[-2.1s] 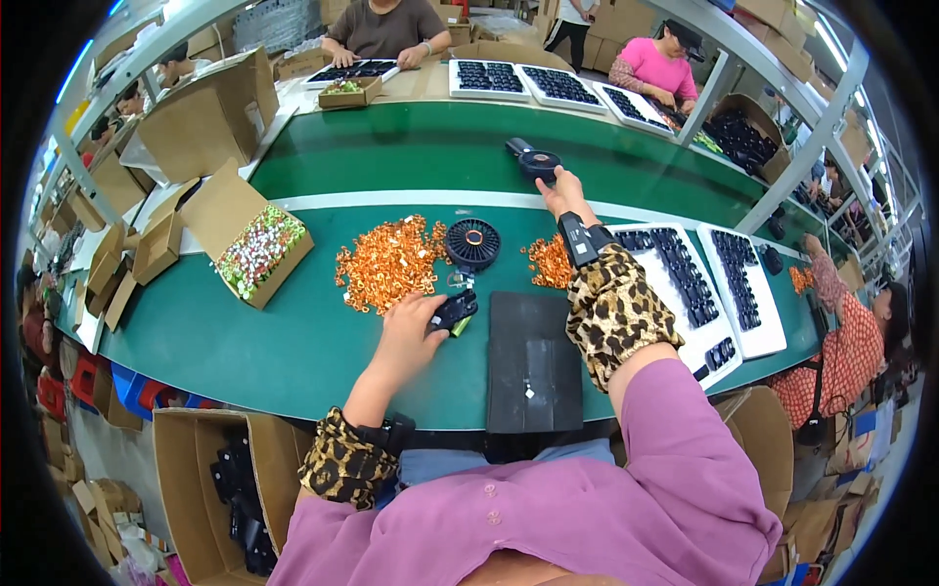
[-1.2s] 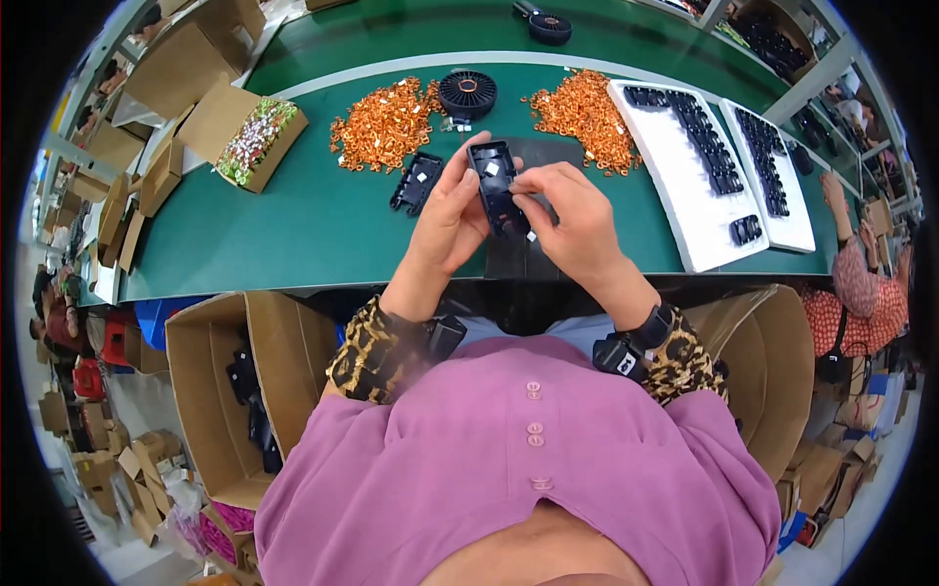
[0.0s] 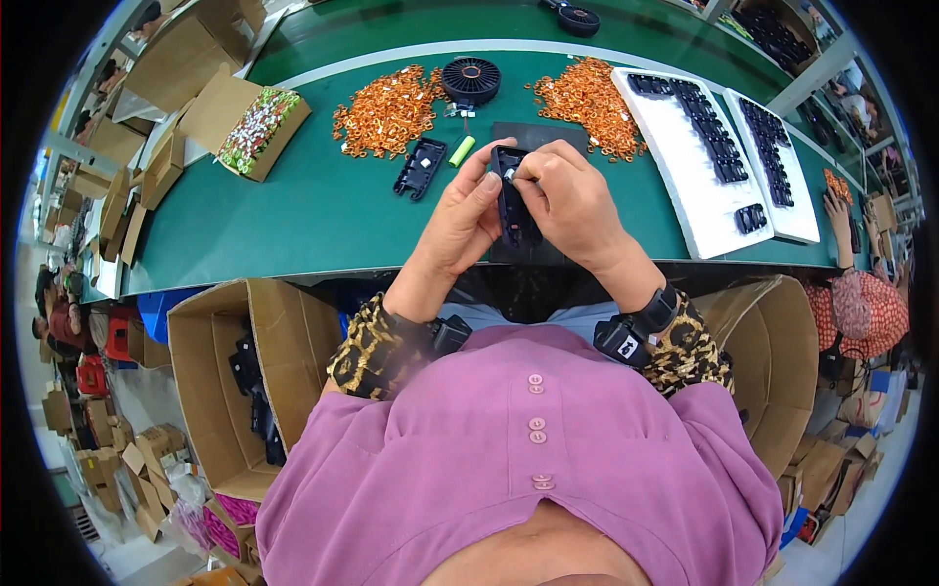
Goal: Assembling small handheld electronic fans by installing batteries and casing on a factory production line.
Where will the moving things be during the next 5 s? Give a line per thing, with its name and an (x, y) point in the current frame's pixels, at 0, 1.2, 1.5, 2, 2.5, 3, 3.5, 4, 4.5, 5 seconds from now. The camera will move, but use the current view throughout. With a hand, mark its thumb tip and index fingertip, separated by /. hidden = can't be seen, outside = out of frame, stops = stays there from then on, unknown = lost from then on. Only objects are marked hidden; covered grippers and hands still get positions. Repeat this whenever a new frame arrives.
round navy fan head with orange ring: (469, 79) (469, 79) (471, 87) (487, 46) (594, 116) (604, 127) (606, 158) (550, 134) (538, 128) (542, 135)
navy handle back casing: (515, 198) (446, 224) (422, 219) (424, 91) (501, 133) (563, 214) (572, 241) (551, 208) (546, 201) (544, 201)
green cylindrical battery: (461, 149) (461, 149) (461, 149) (460, 141) (520, 231) (535, 271) (531, 285) (544, 261) stops
left hand: (496, 174)/(507, 141) (424, 198)/(472, 195) (401, 194)/(437, 181) (471, 100)/(429, 63) (467, 95)/(511, 89) (540, 166)/(580, 172) (585, 212)/(591, 207) (532, 181)/(531, 169) (524, 189)/(542, 168) (525, 204)/(542, 168)
right hand: (521, 180)/(527, 171) (463, 90)/(470, 76) (443, 93)/(473, 51) (457, 76)/(483, 9) (574, 83)/(565, 69) (588, 99)/(595, 73) (586, 132)/(600, 105) (533, 107)/(528, 102) (545, 143)/(565, 132) (537, 221)/(553, 225)

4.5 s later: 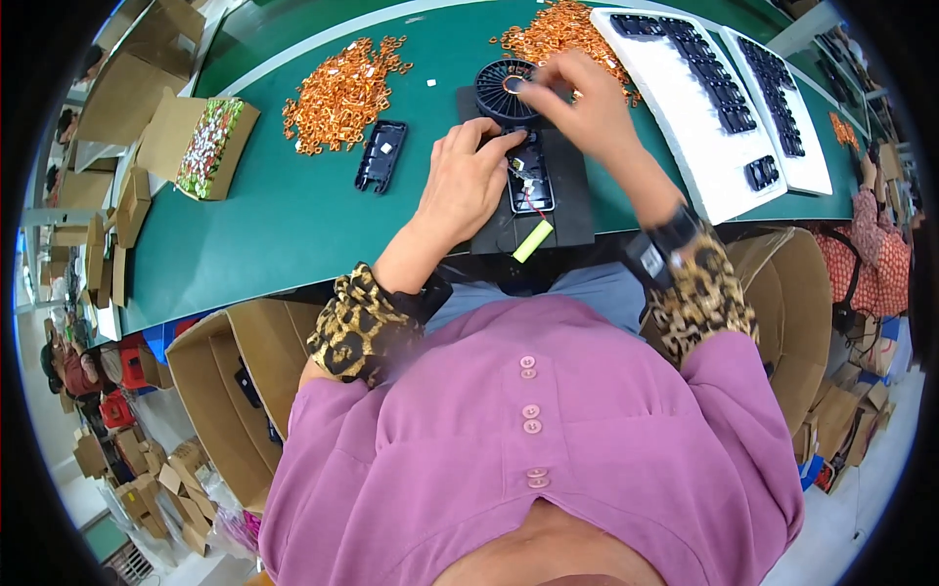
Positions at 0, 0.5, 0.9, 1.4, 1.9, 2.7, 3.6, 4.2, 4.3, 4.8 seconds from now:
green cylindrical battery: (533, 240) (533, 240) (560, 208) (597, 216) (580, 207) stops
left hand: (503, 160)/(521, 134) (506, 176)/(520, 134) (514, 186)/(520, 134) (508, 195)/(507, 146) unknown
right hand: (520, 106)/(543, 89) (522, 196)/(541, 197) (559, 161)/(561, 155) (562, 151)/(568, 147) (548, 148)/(555, 149) (545, 148)/(542, 142) (540, 156)/(535, 151) (534, 202)/(551, 142) (534, 231)/(557, 138) (530, 240)/(564, 138)

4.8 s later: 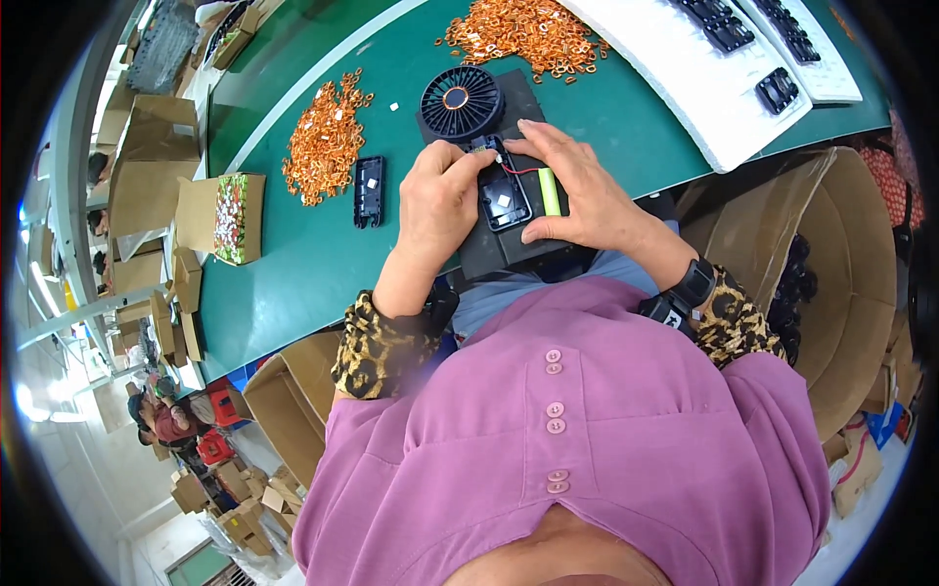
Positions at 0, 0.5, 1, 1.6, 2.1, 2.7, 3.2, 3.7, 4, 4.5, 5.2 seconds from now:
green cylindrical battery: (549, 192) (549, 192) (549, 192) (549, 192) (556, 168) (528, 182) (505, 178) (507, 192) (498, 172) (505, 180) (505, 180)
left hand: (471, 174)/(491, 157) (474, 171)/(497, 153) (467, 180)/(489, 151) (475, 184)/(491, 151) (486, 176)/(523, 142) (495, 169)/(507, 157) (489, 164)/(494, 158) (490, 167)/(490, 163) (485, 167)/(486, 159) (413, 149)/(410, 135) (368, 137)/(364, 135)
right hand: (524, 237)/(525, 123) (527, 239)/(523, 124) (545, 236)/(556, 131) (542, 216)/(570, 154) (570, 184)/(584, 170) (561, 184)/(555, 167) (523, 184)/(529, 171) (512, 204)/(514, 177) (509, 207)/(502, 176) (577, 95)/(574, 85) (580, 77)/(570, 69)

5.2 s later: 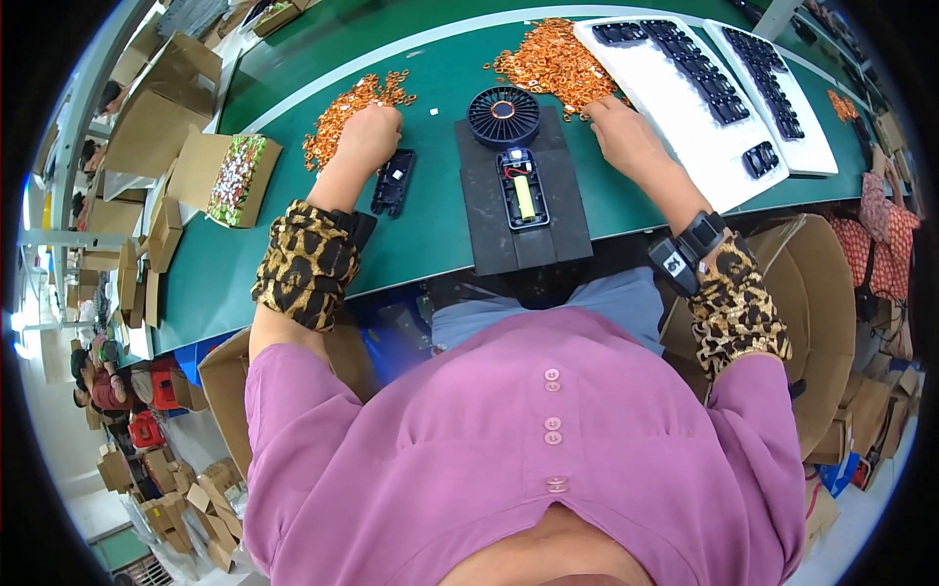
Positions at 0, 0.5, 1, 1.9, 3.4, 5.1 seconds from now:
small orange loop piece: (585, 114) hidden hidden (537, 157) stops
left hand: (395, 136)/(392, 133) (403, 117)/(409, 108) (405, 133)/(405, 127) (493, 193)/(495, 183) (497, 166)/(492, 161) (513, 190)/(516, 176)
right hand: (599, 125)/(593, 117) (562, 155)/(561, 149) (558, 154)/(555, 148) (544, 158)/(542, 153) (559, 182)/(542, 159) (577, 229)/(567, 230)

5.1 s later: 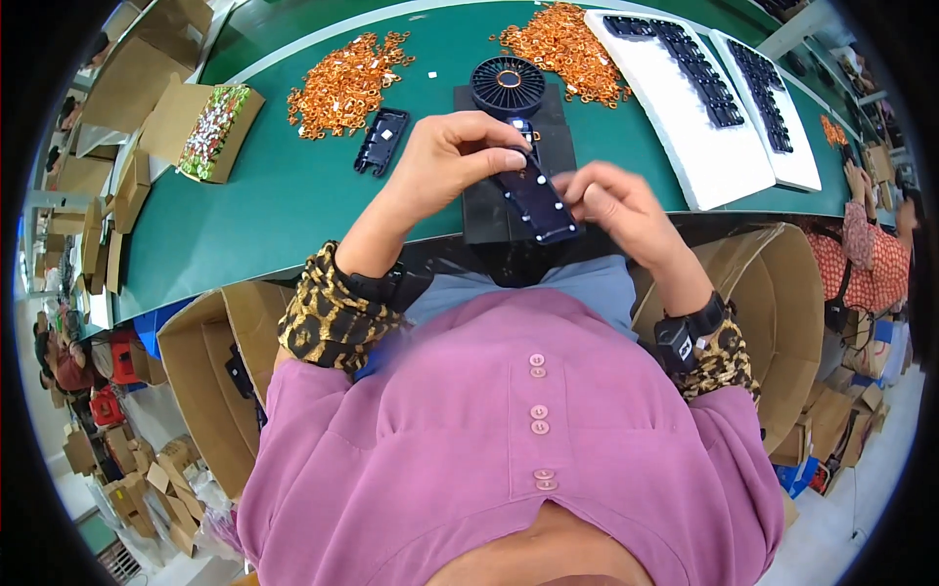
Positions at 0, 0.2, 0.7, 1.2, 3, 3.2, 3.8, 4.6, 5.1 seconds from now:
round navy fan head with orange ring: (508, 86) (508, 86) (508, 86) (508, 86) (506, 92) (508, 88) (513, 72) (477, 83) (489, 85)
navy handle back casing: (525, 145) (525, 145) (525, 145) (525, 145) (523, 162) (523, 163) (526, 165) (468, 180) (472, 184)
navy handle front cover: (536, 198) (535, 216) (544, 151) (527, 155) (523, 160) (523, 161) (526, 166) (469, 179) (476, 186)
small orange loop piece: (536, 136) (536, 136) (536, 136) (536, 136) (536, 136) (536, 136) (548, 136) (496, 155) (502, 161)
small orange loop piece: hidden hidden (500, 138) (500, 138) hidden hidden hidden (441, 149) (448, 156)
left hand: (514, 159)/(518, 146) (512, 175)/(521, 158) (457, 136)/(468, 132) (461, 142)/(471, 138) (528, 207)/(508, 145) (529, 209)/(507, 148) (531, 216)/(515, 152) (465, 161)/(457, 136) (437, 143)/(460, 144)
right hand: (578, 205)/(566, 206) (569, 224)/(543, 225) (543, 177)/(559, 135) (517, 175)/(538, 129) (506, 66)/(506, 70) (495, 62)/(505, 62) (502, 43)/(492, 39) (471, 49)/(468, 34) (485, 51)/(473, 38)

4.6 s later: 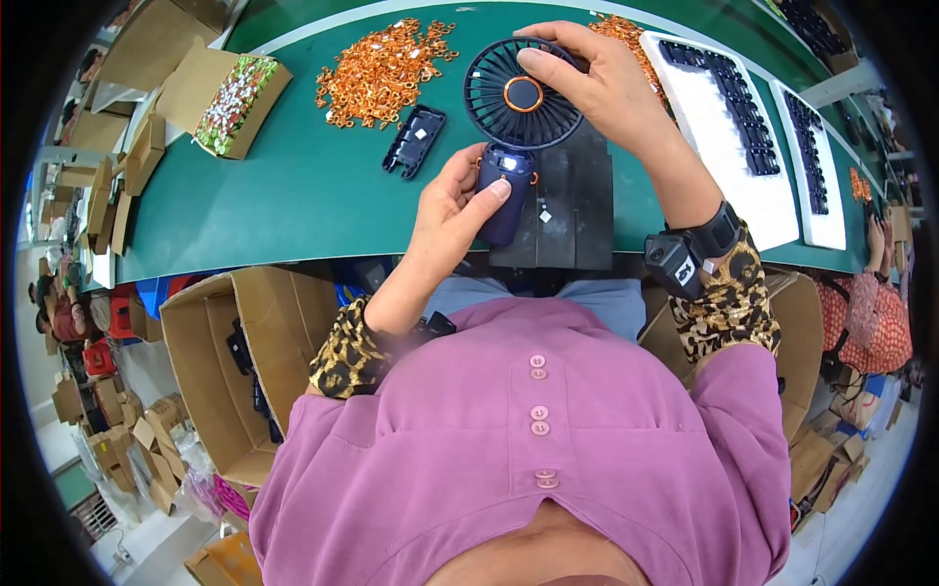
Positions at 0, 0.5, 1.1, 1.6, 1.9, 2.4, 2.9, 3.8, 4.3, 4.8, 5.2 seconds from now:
round navy fan head with orange ring: (524, 95) (535, 98) outside outside stops
navy handle back casing: (502, 201) (505, 206) outside outside hidden hidden hidden hidden hidden hidden hidden
navy handle front cover: (502, 196) (507, 203) outside outside stops
pair of navy fan heads: hidden hidden hidden hidden hidden hidden hidden hidden hidden (771, 244) (571, 151)
left hand: (501, 180)/(495, 147) (473, 153)/(495, 155) (490, 194)/(482, 161) (481, 207)/(477, 184) (481, 197)/(483, 180) (590, 240)/(606, 209) (622, 280)/(660, 238) (597, 292)/(630, 241) (637, 301)/(673, 270) (647, 311)/(671, 294) (366, 230)/(358, 218)
right hand: (526, 62)/(522, 42) (539, 64)/(526, 45) outside outside (805, 211)/(804, 212) (700, 379)/(701, 377) (651, 360)/(670, 368) (654, 358)/(663, 365) (687, 389)/(698, 380) (767, 307)/(779, 249) (614, 168)/(587, 123)

